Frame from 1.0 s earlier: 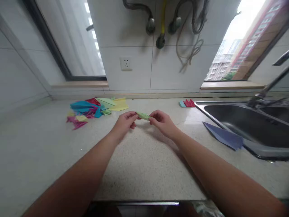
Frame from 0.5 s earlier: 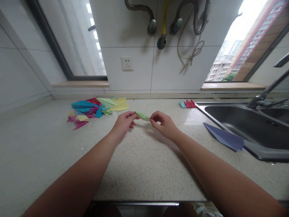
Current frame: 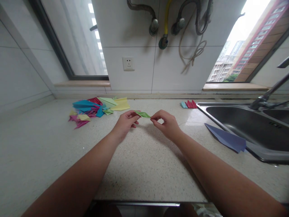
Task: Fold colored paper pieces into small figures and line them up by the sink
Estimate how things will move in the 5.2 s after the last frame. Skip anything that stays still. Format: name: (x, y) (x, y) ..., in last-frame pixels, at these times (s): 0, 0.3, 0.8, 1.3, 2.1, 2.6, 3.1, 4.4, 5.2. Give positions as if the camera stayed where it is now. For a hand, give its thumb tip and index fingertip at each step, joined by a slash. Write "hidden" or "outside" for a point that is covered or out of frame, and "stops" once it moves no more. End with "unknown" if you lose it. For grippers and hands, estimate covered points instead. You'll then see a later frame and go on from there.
light green folded paper figure: (143, 115) (143, 114) (141, 115) (141, 116) (146, 114) (145, 115) (146, 115) (148, 118) (149, 118)
left hand: (141, 116)/(141, 112) (141, 116)/(140, 112) (144, 119)/(143, 118) (145, 118)/(144, 120) (147, 119)/(147, 116) (146, 120)/(147, 117) (148, 120)/(149, 117) (148, 119)/(148, 115) (147, 118)/(146, 115)
right hand: (153, 120)/(152, 121) (153, 120)/(152, 120) (150, 123)/(149, 123) (147, 124)/(148, 120) (149, 120)/(149, 115) (147, 123)/(146, 117) (150, 122)/(146, 116) (149, 119)/(148, 118) (149, 117)/(148, 118)

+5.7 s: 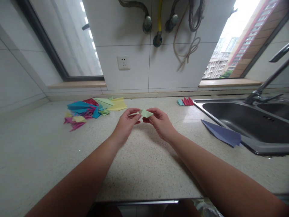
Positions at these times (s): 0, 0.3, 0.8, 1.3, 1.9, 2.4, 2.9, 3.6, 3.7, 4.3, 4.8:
left hand: (141, 115)/(140, 111) (141, 116)/(135, 107) (143, 118)/(141, 114) (142, 118)/(141, 119) (145, 119)/(142, 120) (145, 121)/(141, 121) (139, 114)/(139, 117) (136, 113)/(137, 108) (137, 113)/(137, 107) (141, 117)/(141, 111) (143, 120)/(143, 118)
right hand: (147, 115)/(146, 113) (149, 113)/(144, 114) (145, 118)/(145, 117) (146, 118)/(148, 121) (145, 119)/(146, 119) (146, 119)/(147, 119) (148, 115)/(148, 118) (149, 115)/(148, 113) (149, 114)/(148, 113) (148, 116)/(147, 113) (146, 120)/(145, 119)

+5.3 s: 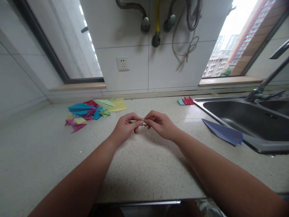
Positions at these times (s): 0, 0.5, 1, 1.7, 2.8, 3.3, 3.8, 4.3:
right hand: (146, 121)/(145, 123) (147, 121)/(147, 123) (147, 121)/(148, 124) (145, 122)/(146, 117) (147, 118)/(146, 119) (147, 119)/(146, 120) (145, 122)/(147, 123) (146, 118)/(146, 114)

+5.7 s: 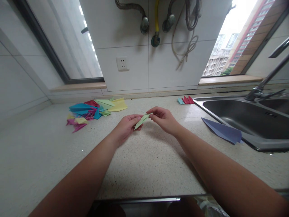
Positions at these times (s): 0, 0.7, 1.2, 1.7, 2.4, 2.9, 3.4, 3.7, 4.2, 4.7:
light green folded paper figure: (142, 121) (142, 113) (140, 115) (140, 117) (204, 94) (212, 109) (208, 111) stops
left hand: (142, 118)/(146, 117) (136, 112)/(138, 115) (133, 111)/(136, 115) (132, 111)/(135, 111) (140, 123)/(140, 126) (140, 125)/(140, 128) stops
right hand: (149, 116)/(147, 114) (150, 112)/(148, 113) (150, 116)/(149, 118) (150, 121)/(150, 122) (204, 100)/(204, 104) (215, 114)/(217, 116) (211, 115)/(213, 116) (211, 116)/(215, 117) (212, 115)/(216, 117) (221, 104)/(218, 107)

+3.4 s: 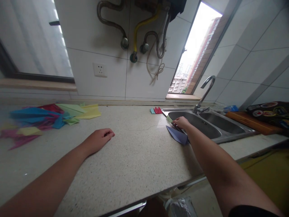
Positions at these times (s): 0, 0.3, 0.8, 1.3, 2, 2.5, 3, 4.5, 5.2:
light green folded paper piece: (71, 120) (71, 120) (71, 120) (71, 120) (71, 120) (71, 120) (71, 120) (114, 120) (112, 119)
left hand: (114, 134)/(114, 137) (114, 134)/(114, 137) (114, 134)/(114, 137) (114, 134)/(114, 137) (108, 132)/(110, 135) (87, 122)/(90, 119) (62, 125)/(66, 118) (105, 122)/(105, 121) (109, 124)/(107, 122)
right hand: (172, 123)/(174, 124) (173, 123)/(175, 124) (173, 123)/(175, 125) (178, 115)/(176, 117) (108, 127)/(105, 127) (111, 129)/(109, 130) (109, 131)/(108, 133) (108, 124)/(111, 122) (109, 122)/(110, 124)

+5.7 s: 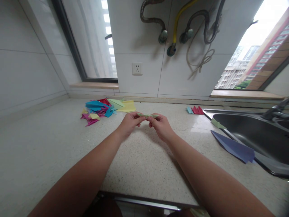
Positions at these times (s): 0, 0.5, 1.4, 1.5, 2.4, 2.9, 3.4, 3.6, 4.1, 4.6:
left hand: (146, 118)/(146, 119) (147, 118)/(146, 121) (142, 115)/(144, 118) (141, 114)/(143, 118) (144, 117)/(142, 122) (146, 117)/(145, 118) (144, 115)/(143, 117) (145, 115)/(142, 116) (144, 115)/(142, 113) (146, 115)/(144, 111)
right hand: (148, 118)/(148, 121) (148, 117)/(148, 121) (152, 115)/(146, 117) (152, 115)/(145, 116) (147, 119)/(149, 122) (146, 119)/(148, 122) (147, 119)/(148, 114) (150, 117)/(151, 111) (150, 117)/(151, 111) (150, 118)/(149, 117)

